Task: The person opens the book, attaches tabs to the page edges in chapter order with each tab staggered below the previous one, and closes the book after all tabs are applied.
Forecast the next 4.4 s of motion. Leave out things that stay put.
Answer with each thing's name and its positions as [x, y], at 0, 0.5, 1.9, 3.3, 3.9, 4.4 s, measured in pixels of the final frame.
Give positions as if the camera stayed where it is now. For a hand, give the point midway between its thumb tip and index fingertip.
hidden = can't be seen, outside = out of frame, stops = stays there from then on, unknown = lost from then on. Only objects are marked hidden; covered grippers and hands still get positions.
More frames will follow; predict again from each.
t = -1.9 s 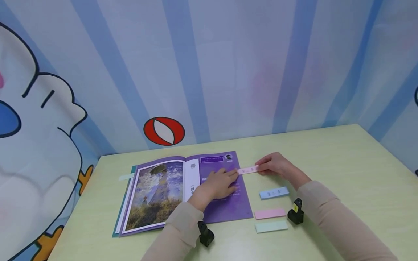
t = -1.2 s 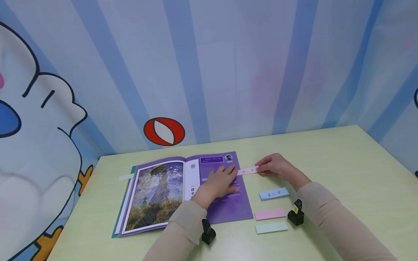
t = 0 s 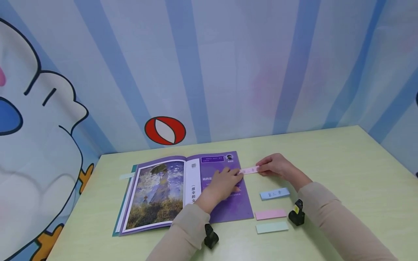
left hand: [240, 177] [238, 179] [232, 180] [216, 207] stops
right hand: [252, 164] [252, 164] [257, 165] [247, 183] stops

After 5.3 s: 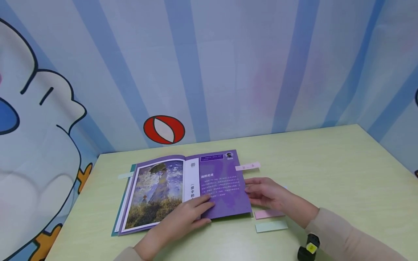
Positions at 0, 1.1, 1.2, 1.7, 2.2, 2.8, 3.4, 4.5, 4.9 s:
pink sticky tab with writing: [248, 167] [245, 156] [244, 156] [235, 151] [218, 154] [197, 158] [181, 163] [141, 169] [133, 174]
left hand: [213, 206] [215, 204] [214, 203] [220, 197] [221, 185] [211, 176] [201, 178] [157, 183] [144, 187]
right hand: [241, 182] [238, 177] [238, 176] [233, 174] [222, 174] [210, 182] [204, 188] [189, 198] [183, 205]

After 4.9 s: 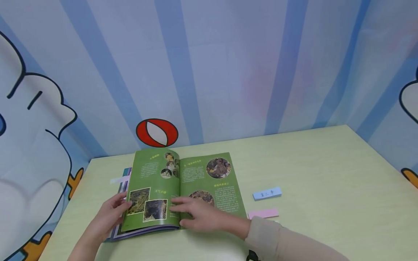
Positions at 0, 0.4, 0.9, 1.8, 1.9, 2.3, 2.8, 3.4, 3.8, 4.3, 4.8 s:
pink sticky tab with writing: [125, 178] [119, 184] [116, 188] [115, 192] stops
left hand: [137, 191] [130, 196] [127, 199] [138, 191] [148, 189] [177, 178] [180, 177] [180, 176] [185, 178] [202, 189] [215, 204]
right hand: [177, 208] [174, 213] [173, 218] unknown

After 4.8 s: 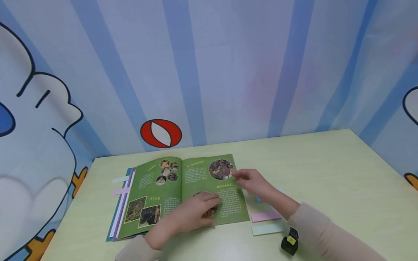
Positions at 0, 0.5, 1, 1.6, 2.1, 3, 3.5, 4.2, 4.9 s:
left hand: [218, 205] [227, 209] [224, 208] [223, 205] [223, 206] [224, 203] [226, 197] [221, 179] [208, 179]
right hand: [232, 174] [236, 175] [237, 175] [239, 178] [238, 177] [234, 176] [229, 174] [217, 173] [206, 176]

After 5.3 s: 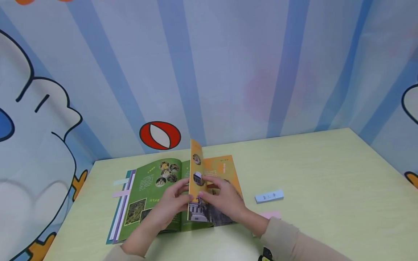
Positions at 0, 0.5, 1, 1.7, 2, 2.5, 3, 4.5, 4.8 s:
left hand: [195, 181] [178, 183] [159, 186] [136, 195] [131, 200] [129, 204] [134, 195] [181, 171] [181, 171]
right hand: [200, 180] [195, 186] [186, 193] [178, 213] [178, 224] [176, 232] [174, 234] [170, 215] [170, 218]

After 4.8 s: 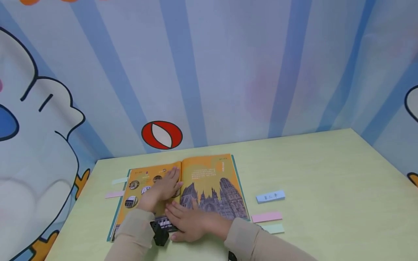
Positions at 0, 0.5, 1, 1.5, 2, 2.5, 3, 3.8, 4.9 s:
right hand: [170, 217] [175, 232] [175, 234] [176, 230] [184, 222] [207, 204] [235, 194] [268, 188] [266, 193]

